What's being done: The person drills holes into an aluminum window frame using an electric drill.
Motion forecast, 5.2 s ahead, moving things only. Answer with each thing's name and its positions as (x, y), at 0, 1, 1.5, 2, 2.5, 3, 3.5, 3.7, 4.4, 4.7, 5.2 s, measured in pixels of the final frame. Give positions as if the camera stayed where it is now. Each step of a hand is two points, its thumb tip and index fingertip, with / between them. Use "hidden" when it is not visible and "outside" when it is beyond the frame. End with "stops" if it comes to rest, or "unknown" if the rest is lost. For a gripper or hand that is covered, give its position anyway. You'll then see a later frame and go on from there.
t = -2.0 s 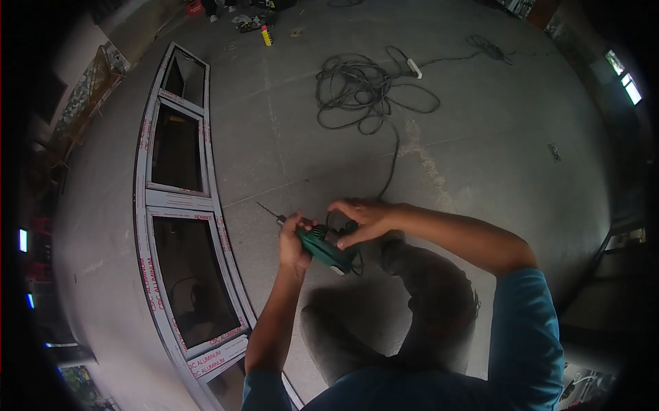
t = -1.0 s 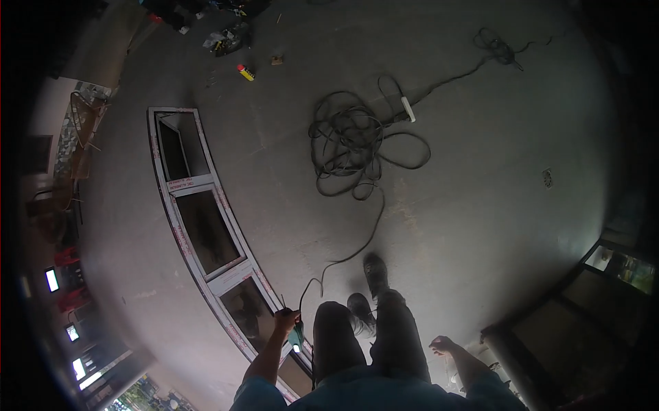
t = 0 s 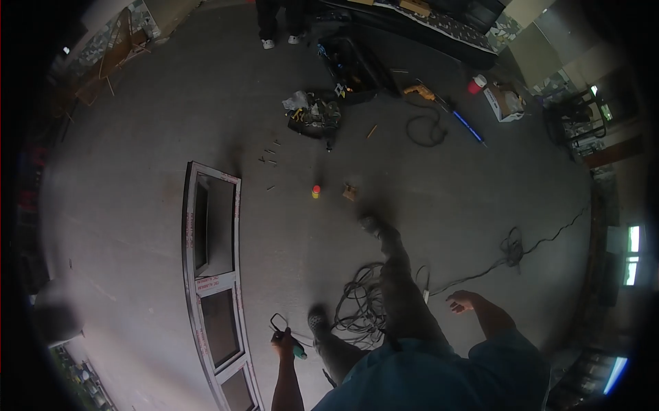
green electric drill: (297, 349) (345, 258) (347, 257) (365, 261) stops
angle grinder with cord: (331, 140) (330, 143) (354, 160) (381, 215) (394, 258) (396, 272) (392, 270) (395, 279) (398, 272) (393, 267) (395, 282)
left hand: (287, 329)/(286, 334) (345, 240)/(344, 244) (349, 241)/(344, 243) (360, 225)/(361, 206) (390, 275)/(371, 254) (402, 283)/(377, 275) (407, 280)/(381, 271) (400, 282)/(374, 285) (390, 285)/(375, 266) (399, 282)/(378, 267) (386, 277)/(383, 292)
right hand: (445, 295)/(446, 298) (326, 136)/(329, 136) (360, 161)/(358, 167) (403, 202)/(396, 203) (404, 223)/(395, 225) (389, 241)/(389, 243) (381, 241)/(377, 244) (421, 249)/(417, 246) (375, 202)/(372, 206) (375, 239)/(365, 246) (393, 241)/(393, 249)

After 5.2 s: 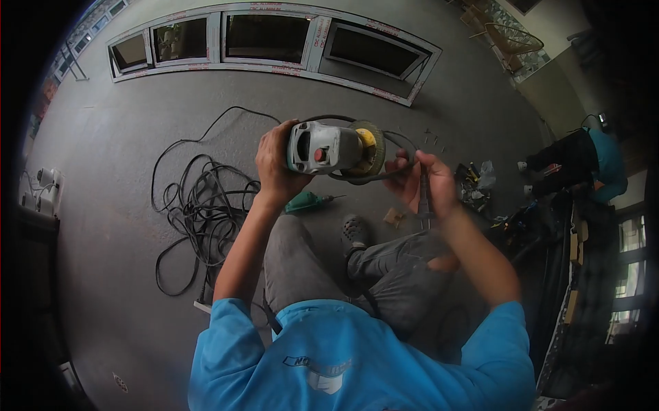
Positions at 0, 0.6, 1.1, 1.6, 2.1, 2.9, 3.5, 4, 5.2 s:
angle grinder with cord: (314, 149) (304, 175) (305, 175) (278, 211) (253, 183) (292, 169) (304, 179) (242, 230) (251, 206)
left hand: (317, 157)/(297, 122) (309, 174)/(276, 135) (325, 196)/(274, 129) (280, 196)/(288, 179) (205, 195)/(234, 165) (195, 182)/(225, 119) (206, 195)/(246, 114) (254, 262)/(226, 185) (235, 217)/(209, 165)
right hand: (421, 155)/(402, 154) (439, 130)/(424, 137) (429, 98)/(394, 97) (564, 88)/(546, 60) (552, 191)/(552, 189) (421, 166)/(397, 152) (370, 202)/(345, 191) (386, 157)/(382, 164) (302, 258)/(286, 272)

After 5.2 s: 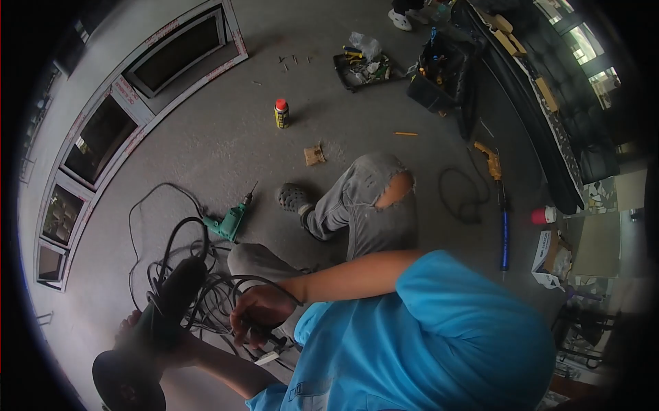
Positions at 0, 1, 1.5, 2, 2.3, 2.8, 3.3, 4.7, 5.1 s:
angle grinder with cord: (160, 319) (162, 373) (185, 392) (156, 351) (167, 337) (175, 320) (175, 310) (197, 181) (203, 190)
left hand: (154, 345)/(121, 323) (191, 360)/(154, 371) (186, 392)/(174, 391) (162, 355)/(165, 350) (177, 330)/(171, 324) (164, 321)/(179, 294) (181, 306)/(175, 283) (138, 280)/(131, 284) (138, 279)/(132, 282)
right hand: (234, 304)/(233, 326) (232, 216)/(229, 226) (195, 155)/(195, 159) (232, 7)/(228, 6) outside (150, 277)/(142, 277) (167, 235)/(175, 245) (204, 187)/(208, 177) (206, 201)/(212, 184)

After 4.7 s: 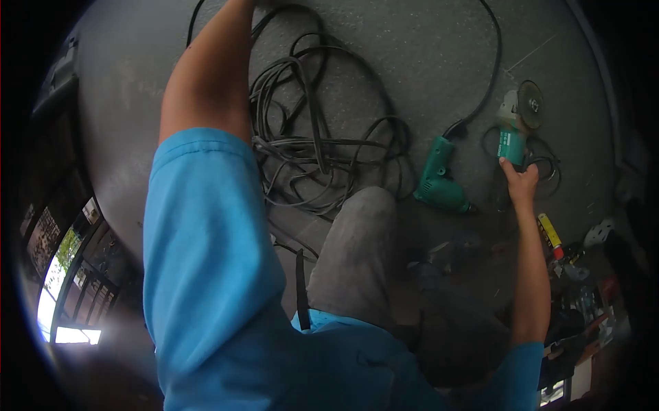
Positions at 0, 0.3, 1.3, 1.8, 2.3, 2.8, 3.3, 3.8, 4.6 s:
green electric drill: (439, 187) (439, 187) (439, 187) (439, 187) (439, 187) (438, 184) (394, 220) (460, 295) (493, 331)
angle grinder with cord: (514, 139) (498, 146) stops
gold-tinted drill bit: hidden hidden (423, 287) (430, 384) (456, 383) (488, 304) (469, 253) (477, 254) (477, 254)
dark drill bit: hidden hidden hidden hidden hidden (487, 231) (453, 221) (503, 301) (528, 316)
left hand: outside outside (405, 294)/(414, 282) (425, 403)/(431, 397) (458, 379)/(463, 368) (452, 204)/(468, 192) (416, 230)/(420, 212) (486, 287)/(478, 285) (512, 326)/(506, 318)
right hand: (504, 159)/(516, 161) (481, 156)/(501, 154) (490, 323)/(498, 296) (424, 398)/(426, 393) (442, 400)/(443, 394) (483, 316)/(483, 313) (463, 261)/(466, 259) (458, 325)/(465, 297) (480, 349)/(496, 329)

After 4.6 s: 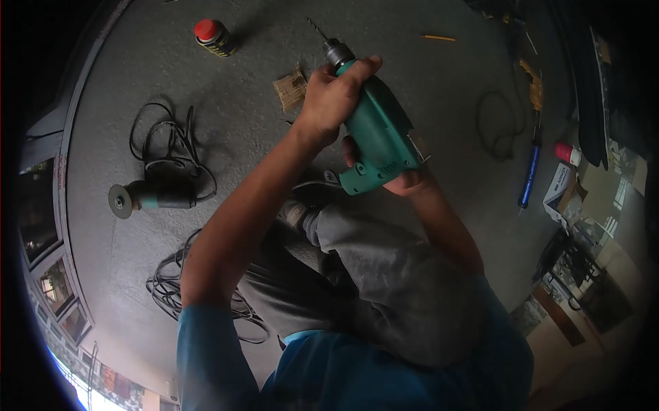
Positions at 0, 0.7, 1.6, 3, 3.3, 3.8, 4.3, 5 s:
green electric drill: (377, 123) (370, 115) (272, 167) (295, 182) (294, 180) (275, 170) (225, 312) (242, 299)
dark drill bit: (318, 29) (317, 32) (201, 103) (223, 123) (225, 123) (193, 107) (133, 270) (152, 297)
small brown cardboard piece: (290, 89) (299, 85) (226, 133) (249, 149) (249, 146) (219, 126) (214, 149) (214, 149)
left hand: (371, 58)/(365, 76) (305, 63)/(285, 50) (214, 121)/(248, 114) (262, 134)/(262, 144) (261, 131)/(264, 140) (188, 137)/(216, 118) (172, 298)/(194, 293) (200, 300)/(211, 290)
right hand: (407, 179)/(360, 121) (356, 176)/(352, 126) (296, 205)/(290, 160) (317, 214)/(307, 166) (316, 214)/(305, 161) (308, 216)/(290, 153) (346, 34)/(347, 21) outside

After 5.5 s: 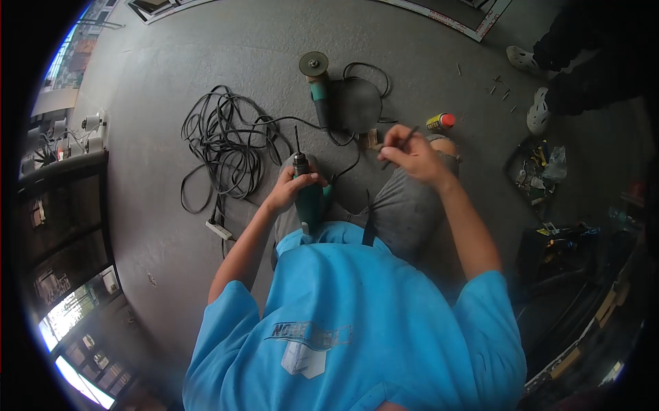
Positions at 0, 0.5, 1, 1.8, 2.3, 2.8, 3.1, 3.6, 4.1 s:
green electric drill: (309, 197) (307, 216) (329, 202) (285, 208) (291, 211) (294, 212) (293, 211) (299, 210) (292, 214)
dark drill bit: (297, 138) (306, 159) (288, 163) (261, 168) (264, 169) (272, 170) (272, 169) (278, 168) (267, 172)
metal chuck key: (397, 148) (322, 186) (338, 172) (289, 156) (296, 165) (290, 169) (292, 171) (292, 174) hidden
left hand: (313, 176)/(320, 178) (318, 197)/(323, 192) (331, 200)/(327, 187) (277, 190)/(290, 186) (279, 192)/(290, 188) (277, 191)/(294, 186) (277, 191)/(293, 185) (285, 191)/(301, 183) (274, 193)/(289, 189)
right hand: (384, 150)/(388, 148) (319, 178)/(321, 178) (335, 151)/(337, 165) (277, 151)/(288, 158) (286, 164)/(290, 163) (286, 175)/(287, 172) (288, 173)/(287, 173) (284, 167)/(286, 173) (289, 210)/(295, 199)

